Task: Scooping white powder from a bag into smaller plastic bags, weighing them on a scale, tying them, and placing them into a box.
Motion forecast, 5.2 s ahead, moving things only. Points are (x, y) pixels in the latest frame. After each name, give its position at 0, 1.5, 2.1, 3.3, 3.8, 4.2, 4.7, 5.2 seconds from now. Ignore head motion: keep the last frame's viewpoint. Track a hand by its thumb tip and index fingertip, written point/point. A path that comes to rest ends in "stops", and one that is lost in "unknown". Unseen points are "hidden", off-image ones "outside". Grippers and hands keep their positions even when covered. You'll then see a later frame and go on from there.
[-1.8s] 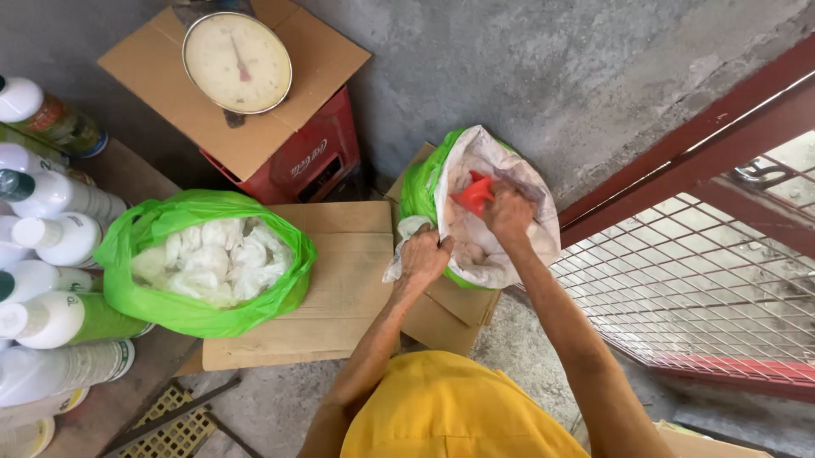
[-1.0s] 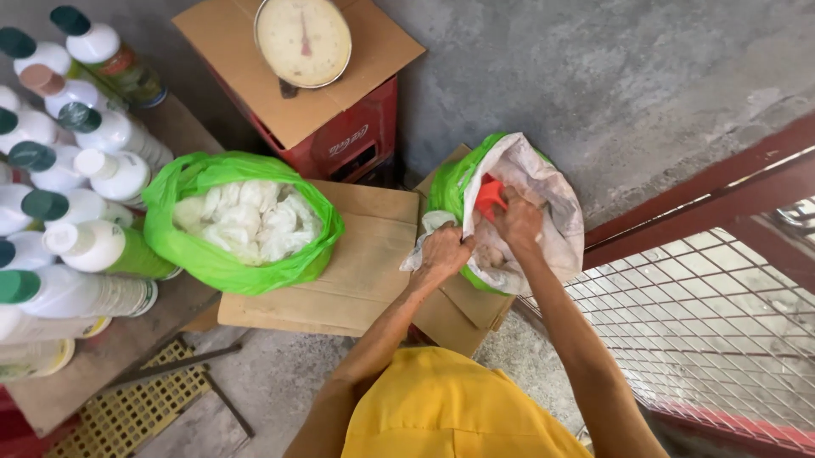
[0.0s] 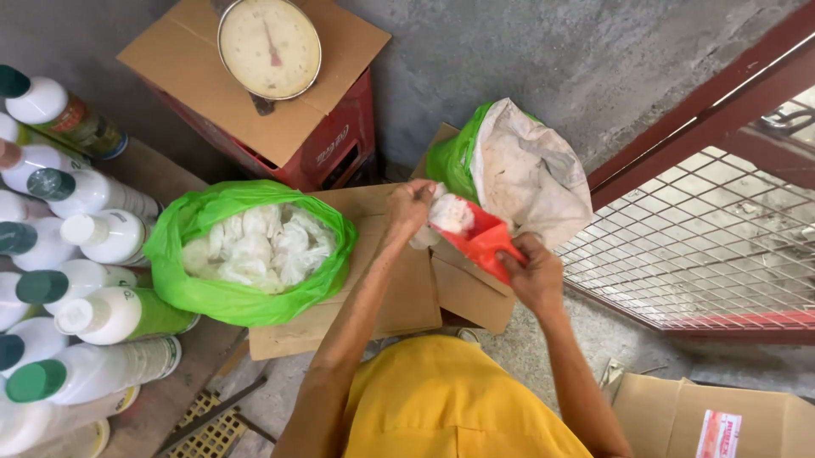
red plastic scoop: (481, 240) (531, 184) (518, 200) (518, 200) (518, 200) (518, 200) (510, 212) (527, 183)
small clear plastic bag: (429, 219) (376, 189) (357, 134) outside outside outside outside outside
left hand: (431, 186)/(432, 184) (340, 162)/(346, 163) (274, 62)/(286, 58) outside unknown
right hand: (500, 254)/(510, 249) (541, 201)/(544, 195) (381, 159)/(374, 156) unknown

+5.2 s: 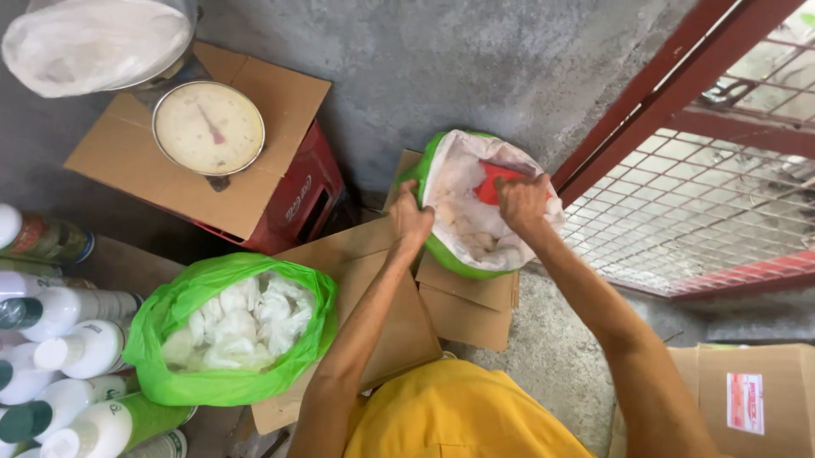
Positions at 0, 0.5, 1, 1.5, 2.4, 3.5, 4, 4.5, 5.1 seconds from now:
red plastic scoop: (498, 184) (465, 189) (473, 208) (483, 214) (390, 59) outside outside outside (497, 201)
small clear plastic bag: (96, 46) (96, 46) (96, 46) (96, 46) (112, 34) (99, 29) (115, 21) (104, 22) (82, 24)
left hand: (425, 206)/(407, 180) (436, 204)/(422, 179) (435, 203)/(421, 182) (434, 205)/(421, 185) (63, 60)/(10, 7) outside outside unknown
right hand: (505, 188)/(504, 191) (475, 195)/(480, 181) (481, 214)/(490, 204) (495, 223)/(503, 214) (365, 65)/(377, 54) outside outside outside (490, 186)/(498, 174)

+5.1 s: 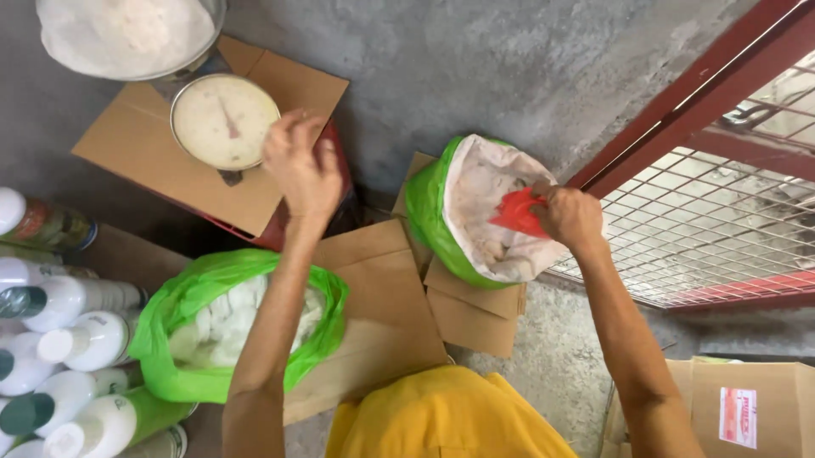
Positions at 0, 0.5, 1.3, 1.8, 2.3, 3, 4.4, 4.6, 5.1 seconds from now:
red plastic scoop: (521, 212) (458, 290) stops
small clear plastic bag: (125, 33) (125, 33) (120, 3) (204, 83) (301, 175) (382, 267) (357, 254) stops
left hand: (325, 143)/(317, 119) (278, 161)/(259, 136) (62, 12)/(54, 10) unknown
right hand: (534, 209)/(542, 197) (485, 155)/(491, 132) outside unknown

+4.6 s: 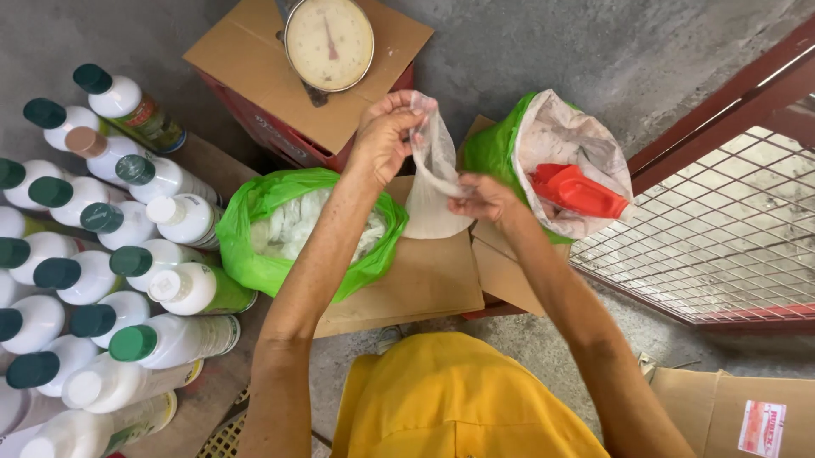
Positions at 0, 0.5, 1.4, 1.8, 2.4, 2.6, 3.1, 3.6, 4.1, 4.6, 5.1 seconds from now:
small clear plastic bag: (434, 181) (442, 172) (459, 190) (454, 167) (452, 171) (454, 178) (458, 184) (454, 173) (460, 178) (449, 184) (451, 184)
left hand: (418, 112)/(415, 97) (372, 99)/(381, 90) (441, 205)/(443, 177) (399, 119)/(401, 119) (388, 132)/(395, 130) (403, 140)/(407, 138) (419, 133)/(422, 127) (391, 124)/(391, 116) (454, 139)/(459, 108) (474, 133)/(470, 129) (524, 171)/(525, 156)
right hand: (459, 175)/(453, 174) (511, 124)/(515, 115) (517, 121)/(523, 115) (541, 120)/(545, 109) (526, 124)/(528, 116) (528, 117)/(528, 112) (526, 122)/(525, 115) (545, 102)/(552, 97) (503, 108)/(508, 102) (446, 231)/(478, 170) (411, 222)/(439, 182)

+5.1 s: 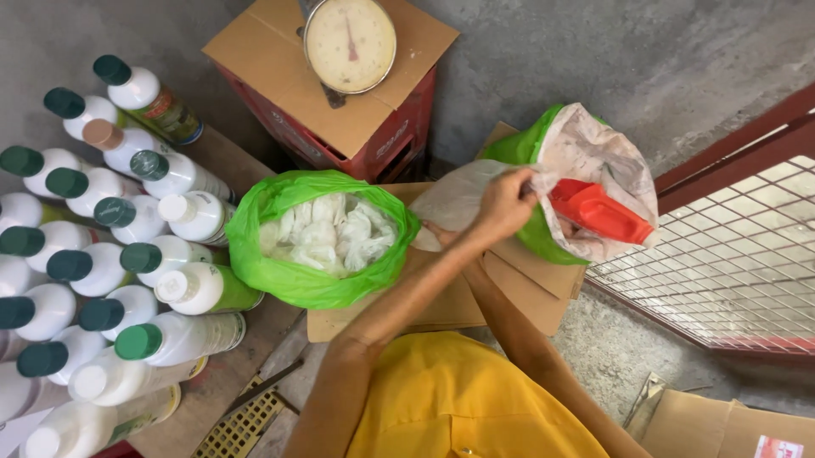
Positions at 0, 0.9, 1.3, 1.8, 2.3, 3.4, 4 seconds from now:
small clear plastic bag: (461, 200) (496, 215) (472, 204) (478, 225) (448, 216) (457, 245) (461, 246)
left hand: (538, 193)/(539, 177) (464, 247)/(442, 185) (470, 245)/(461, 215) (457, 234)/(454, 220) (454, 196)/(452, 190) (442, 234)/(445, 232) (463, 243)/(459, 237)
right hand: (417, 235)/(449, 194) (452, 217)/(458, 208) (470, 197)/(471, 192) (552, 198)/(558, 182) (501, 315)/(500, 306) (476, 227)/(471, 221) (468, 248)/(470, 244)

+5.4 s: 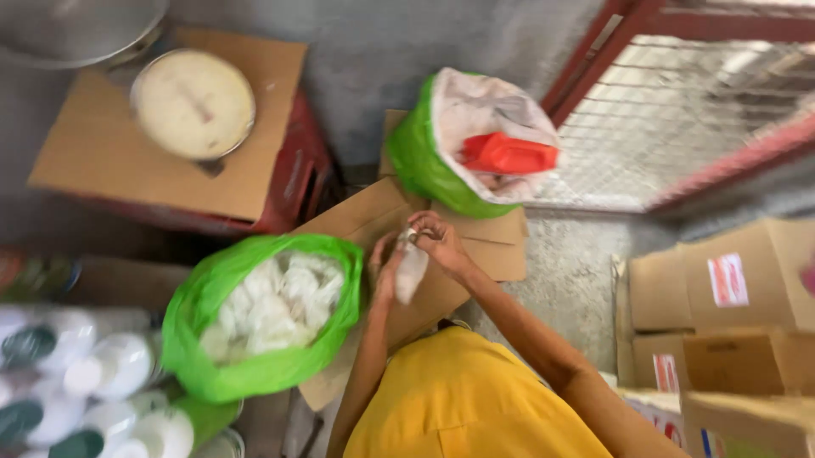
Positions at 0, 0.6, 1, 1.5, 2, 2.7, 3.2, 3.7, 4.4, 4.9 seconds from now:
small clear plastic bag: (409, 267) (542, 282) (677, 281) outside outside outside outside hidden hidden hidden
left hand: (402, 249)/(399, 237) (500, 266)/(518, 247) (680, 272)/(676, 246) outside outside (756, 307)/(744, 289) (635, 260)/(642, 252) (530, 296)/(530, 262) (289, 391)/(284, 378) (244, 348)/(200, 338)
right hand: (412, 246)/(411, 240) (636, 297)/(626, 253) (714, 324)/(770, 291) outside outside outside (646, 283)/(645, 269) (574, 241)/(541, 234) (323, 326)/(314, 317) (243, 287)/(243, 283)

